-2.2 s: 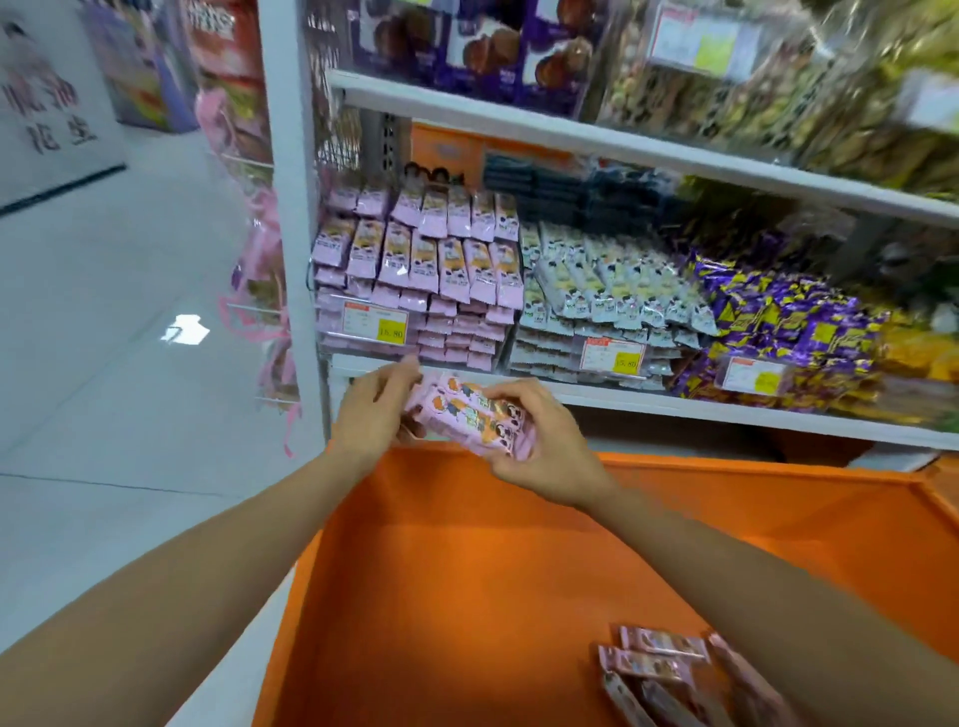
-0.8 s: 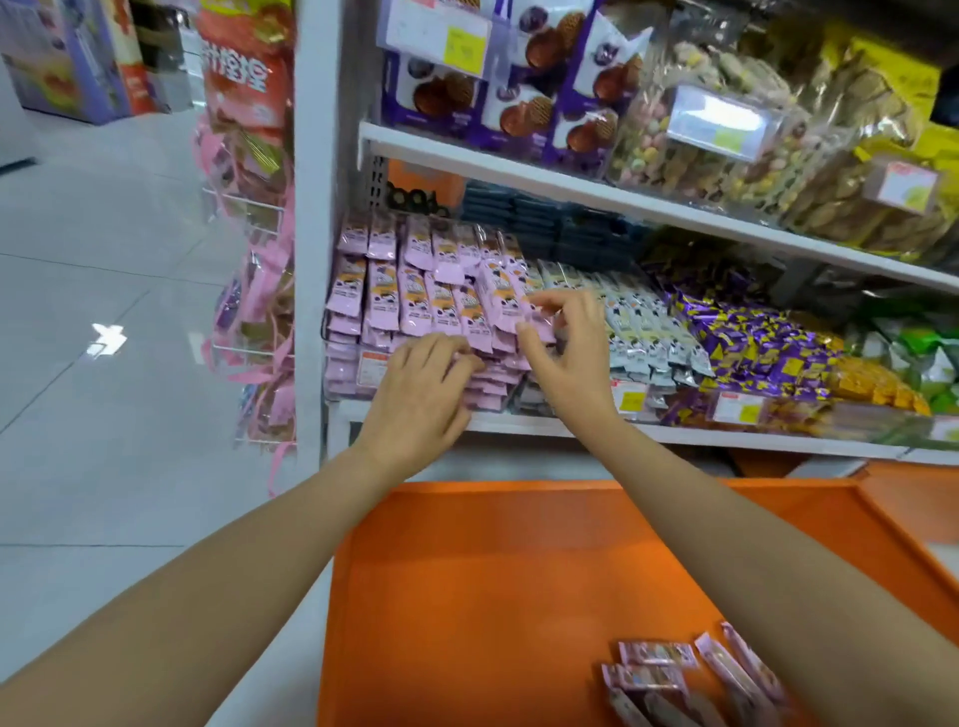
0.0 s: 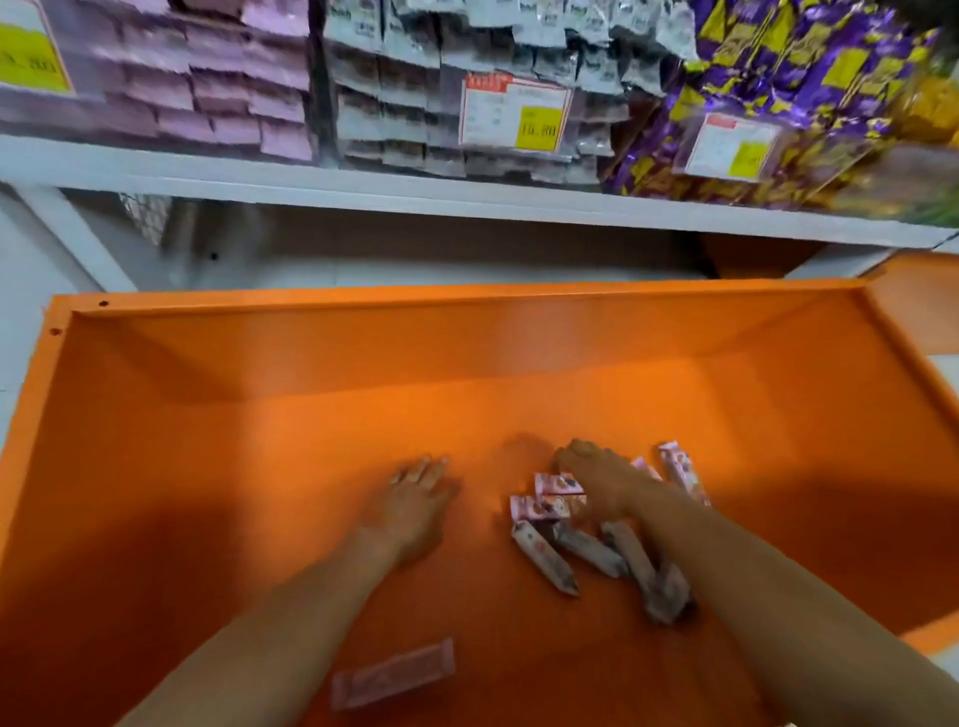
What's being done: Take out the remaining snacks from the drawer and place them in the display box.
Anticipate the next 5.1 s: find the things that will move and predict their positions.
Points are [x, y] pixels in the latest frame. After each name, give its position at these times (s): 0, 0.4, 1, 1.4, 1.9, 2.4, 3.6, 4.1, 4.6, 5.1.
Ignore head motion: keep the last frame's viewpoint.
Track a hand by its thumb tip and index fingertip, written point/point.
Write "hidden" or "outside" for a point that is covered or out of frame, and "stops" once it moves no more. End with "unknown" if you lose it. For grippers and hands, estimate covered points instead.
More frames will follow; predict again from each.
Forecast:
second bunch of pink snack packs: [548, 496] [518, 479] [504, 471] [470, 452] [432, 411] [347, 364] outside outside outside outside
left hand: [439, 514]/[462, 471] [433, 513]/[457, 469] [450, 495]/[491, 456] [429, 488]/[466, 447] [418, 412]/[409, 421] [370, 353]/[372, 354] outside outside outside [266, 203]/[273, 140]
right hand: [564, 515]/[552, 461] [520, 483]/[520, 446] [525, 488]/[523, 448] [468, 494]/[486, 433] [445, 449]/[458, 393] [369, 416]/[388, 343] outside outside outside [346, 98]/[330, 84]

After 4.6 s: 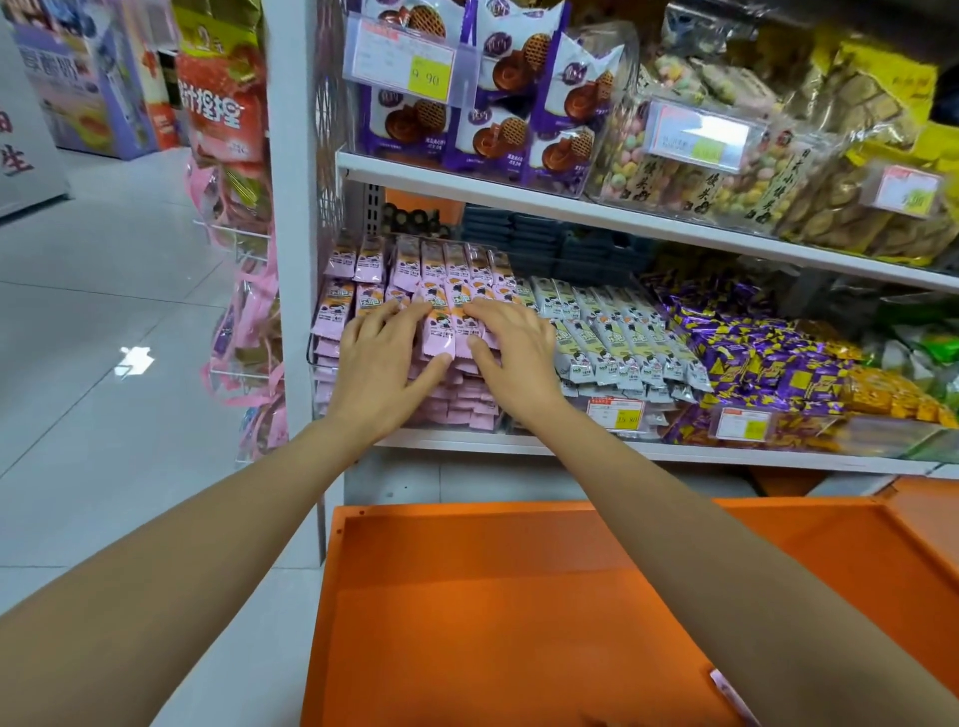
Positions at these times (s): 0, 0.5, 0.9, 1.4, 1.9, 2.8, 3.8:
pale grey-green snack pack: outside outside outside outside [588, 688] [537, 688] [510, 683]
pale grey-green snack pack: outside outside outside outside outside [599, 699] [571, 682]
left hand: [449, 350]/[429, 305] [510, 473]/[512, 441] [529, 684]/[545, 636] [533, 723]/[545, 675] [579, 696]/[576, 690] [531, 691]/[524, 686] [515, 683]/[503, 683]
right hand: [471, 335]/[461, 307] [550, 426]/[540, 417] [602, 677]/[599, 649] outside/[611, 717] [597, 660]/[591, 662] [589, 665]/[585, 643] [562, 672]/[565, 646]

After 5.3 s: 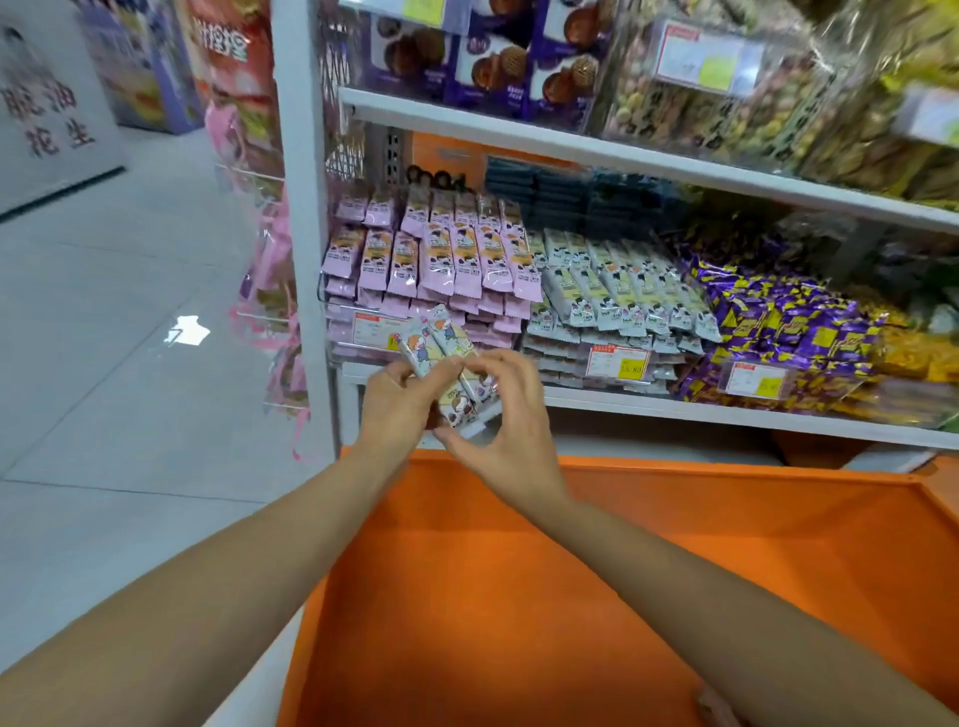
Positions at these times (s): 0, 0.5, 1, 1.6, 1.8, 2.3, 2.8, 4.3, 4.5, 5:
pale grey-green snack pack: [436, 375] [387, 246] [390, 222] [571, 218] [571, 251] [560, 276] [554, 265] [525, 273] [522, 277] [527, 285]
pale grey-green snack pack: [462, 361] [404, 248] [404, 228] [591, 244] [592, 263] [580, 285] [576, 284] [575, 297] [567, 294] [557, 294]
left hand: [464, 357]/[456, 364] [361, 245]/[362, 242] [371, 263]/[371, 207] [533, 317]/[545, 275] [522, 318]/[527, 290] [529, 317]/[544, 273] [525, 321]/[542, 270] [522, 262]/[516, 289] [521, 267]/[517, 292] [523, 275]/[522, 292]
right hand: [438, 425]/[465, 366] [388, 266]/[411, 243] [401, 251]/[416, 226] [585, 250]/[597, 241] [588, 278]/[597, 272] [558, 288]/[575, 278] [557, 288]/[573, 275] [581, 316]/[577, 287] [568, 309]/[569, 282] [561, 328]/[555, 288]

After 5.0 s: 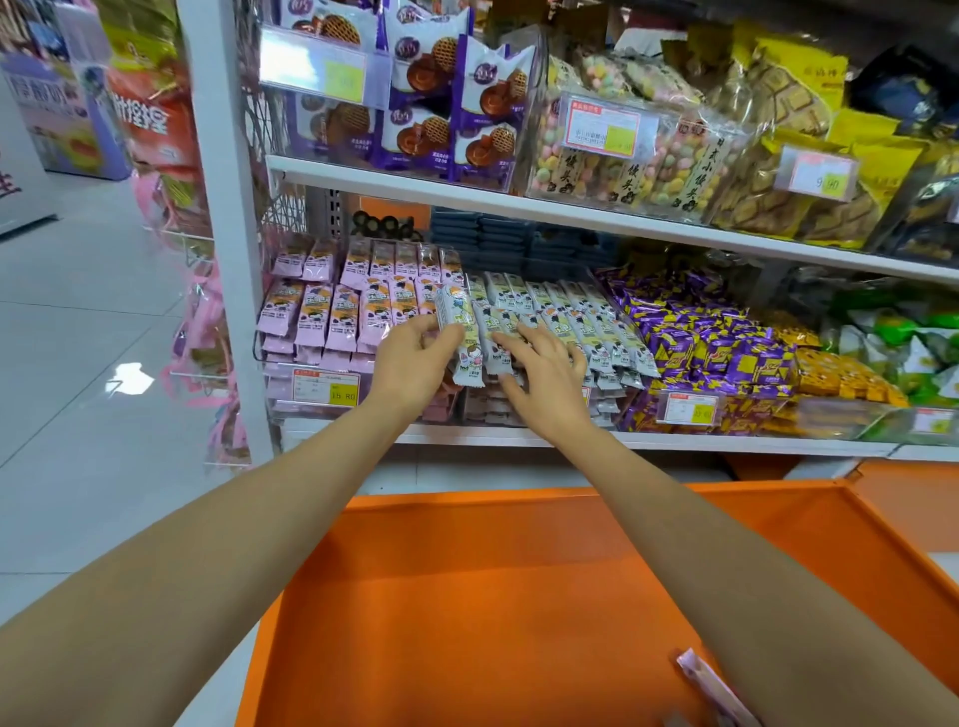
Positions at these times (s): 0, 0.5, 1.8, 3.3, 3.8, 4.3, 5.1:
pale grey-green snack pack: [463, 336] [472, 328] [489, 327] hidden hidden hidden hidden
pale grey-green snack pack: hidden hidden hidden outside [629, 691] [576, 627] [511, 661]
pale grey-green snack pack: hidden hidden hidden outside outside [635, 695] [540, 710]
pink snack pack: hidden hidden [669, 620] hidden [630, 615] [630, 615] [560, 605]
pink snack pack: hidden hidden [697, 608] hidden [643, 603] [643, 603] [575, 587]
left hand: [459, 325]/[457, 343] [467, 318]/[463, 329] [460, 342]/[458, 317] unknown
right hand: [503, 372]/[495, 333] [510, 333]/[511, 309] [475, 283]/[479, 278] unknown

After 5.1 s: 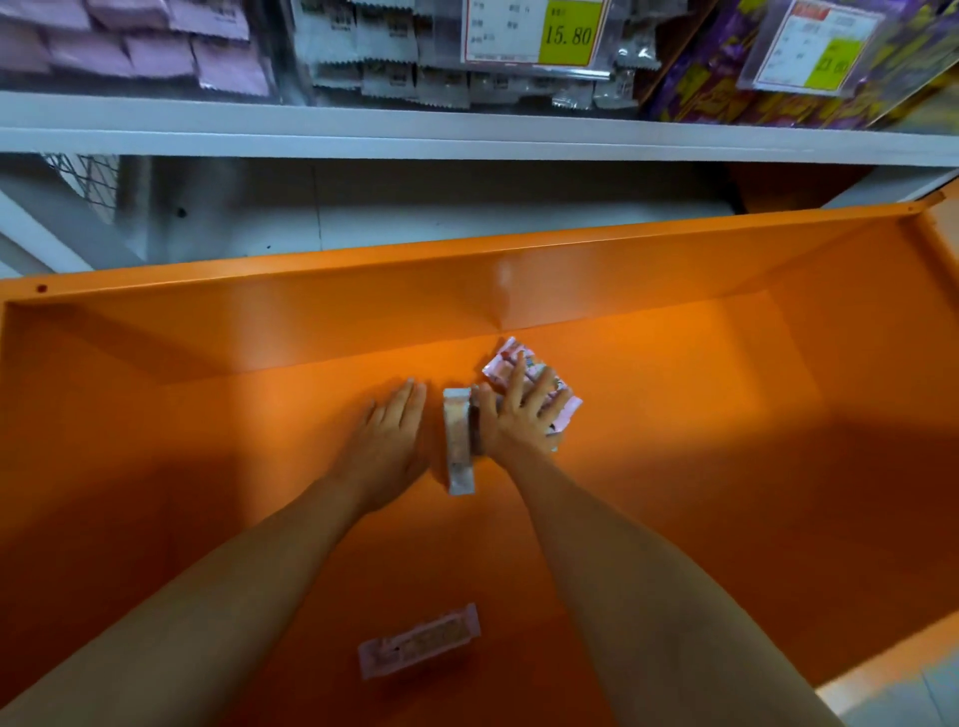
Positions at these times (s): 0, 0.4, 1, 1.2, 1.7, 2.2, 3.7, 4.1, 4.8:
pale grey-green snack pack: [458, 439] [391, 463] [339, 438] [335, 422] [325, 430] [322, 413] outside hidden outside
pale grey-green snack pack: hidden [413, 412] [396, 417] [396, 402] [371, 418] [342, 391] outside outside outside
pale grey-green snack pack: [492, 487] [436, 500] stops
pink snack pack: [517, 387] [429, 400] [418, 413] [414, 418] [401, 433] stops
pink snack pack: [539, 379] [438, 379] [457, 408] stops
left hand: [429, 449]/[414, 392] [400, 457]/[387, 410] [347, 456]/[329, 463] [348, 448]/[335, 445] [326, 446]/[324, 451] [332, 433]/[331, 429] outside/[486, 84] outside outside
right hand: [482, 385]/[525, 358] [440, 430]/[449, 370] [410, 435]/[419, 393] [405, 424]/[419, 395] [380, 448]/[386, 399] [354, 422]/[369, 384] [629, 74]/outside outside outside

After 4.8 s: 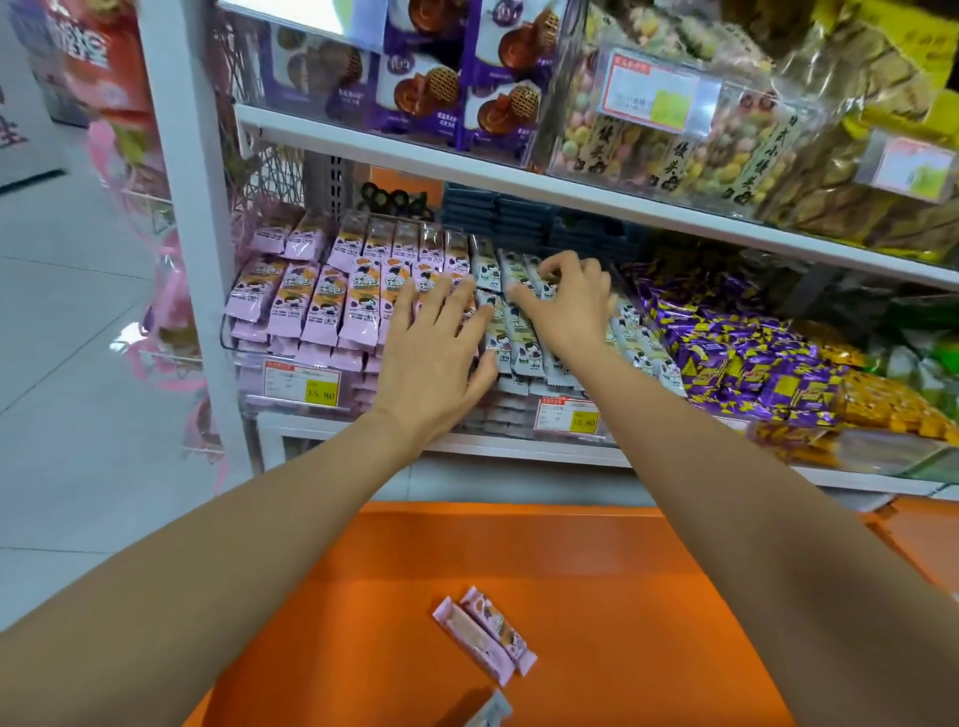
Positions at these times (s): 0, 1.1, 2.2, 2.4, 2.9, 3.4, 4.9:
pale grey-green snack pack: [518, 279] hidden hidden hidden hidden hidden [500, 291]
pale grey-green snack pack: [545, 279] hidden hidden hidden hidden hidden [530, 297]
pink snack pack: [474, 640] [461, 624] [400, 629] [385, 644] [376, 645] [384, 620] [249, 346]
pink snack pack: [499, 630] [478, 610] [430, 626] [424, 627] [415, 613] [408, 611] [294, 337]
left hand: [487, 350]/[476, 318] [396, 706]/[416, 640] [411, 618]/[401, 632] [405, 623]/[395, 642] [386, 647]/[381, 639] [401, 636]/[396, 626] [282, 322]/[296, 353]
right hand: [511, 280]/[541, 274] [463, 657]/[498, 603] [425, 639]/[432, 605] [421, 635]/[431, 605] [416, 646]/[431, 607] [408, 632]/[421, 597] [276, 385]/[314, 328]

